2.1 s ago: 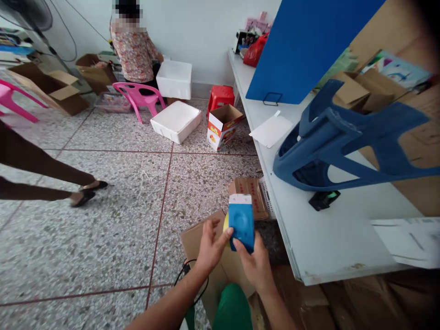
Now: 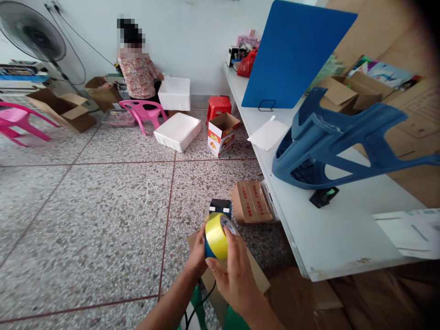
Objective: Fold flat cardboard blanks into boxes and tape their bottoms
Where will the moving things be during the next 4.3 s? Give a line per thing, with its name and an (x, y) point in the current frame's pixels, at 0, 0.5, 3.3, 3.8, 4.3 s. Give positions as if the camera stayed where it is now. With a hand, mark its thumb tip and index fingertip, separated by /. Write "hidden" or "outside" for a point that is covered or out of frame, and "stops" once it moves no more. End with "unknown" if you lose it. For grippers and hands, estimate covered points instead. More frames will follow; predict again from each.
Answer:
blue tape dispenser: (218, 225) (226, 235) (244, 243) (250, 269) (216, 308)
yellow tape roll: (220, 236) (219, 249) (225, 253) (229, 266) (217, 271)
left hand: (215, 233)/(210, 218) (228, 239)/(230, 240) (216, 236)/(217, 241) (204, 240)/(222, 253) (203, 232)/(222, 238)

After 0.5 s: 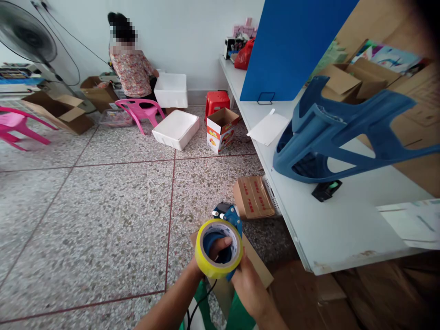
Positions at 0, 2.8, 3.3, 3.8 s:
blue tape dispenser: (225, 234) (244, 242) (250, 268) (217, 310)
yellow tape roll: (219, 248) (225, 252) (228, 267) (217, 272)
left hand: (228, 238)/(230, 239) (215, 235)/(216, 240) (202, 241)/(221, 253) (202, 232)/(221, 238)

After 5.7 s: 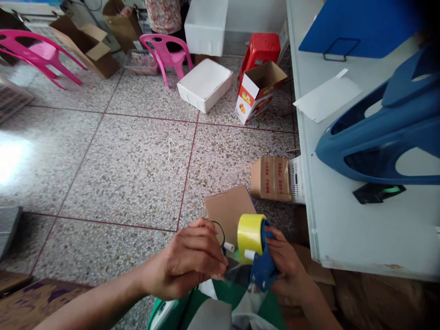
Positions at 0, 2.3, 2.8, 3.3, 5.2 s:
blue tape dispenser: (260, 261) hidden hidden (246, 225) hidden
left hand: (213, 276)/(231, 285) (220, 197)/(221, 187) (225, 192)/(222, 189) (227, 193)/(225, 185) (238, 192)/(233, 183)

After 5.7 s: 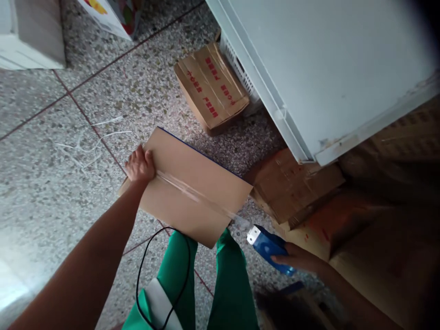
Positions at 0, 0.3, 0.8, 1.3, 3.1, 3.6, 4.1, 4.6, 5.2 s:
plain brown cardboard box: (187, 188) (189, 187) (193, 187) (194, 190) (194, 189) (188, 197) (186, 194) (188, 195) (191, 198)
blue tape dispenser: hidden (244, 229) (238, 227) (267, 258) hidden (331, 104) (344, 87) stops
yellow tape roll: hidden hidden (254, 245) hidden hidden (421, 80) (421, 106) hidden hidden
left hand: (150, 153)/(141, 147) (149, 151)/(134, 142) (234, 215)/(234, 197) (231, 211)/(234, 196) (228, 211)/(232, 195) (200, 228)/(200, 212) (199, 210)/(202, 195) (201, 212)/(203, 194) (164, 192)/(168, 175)

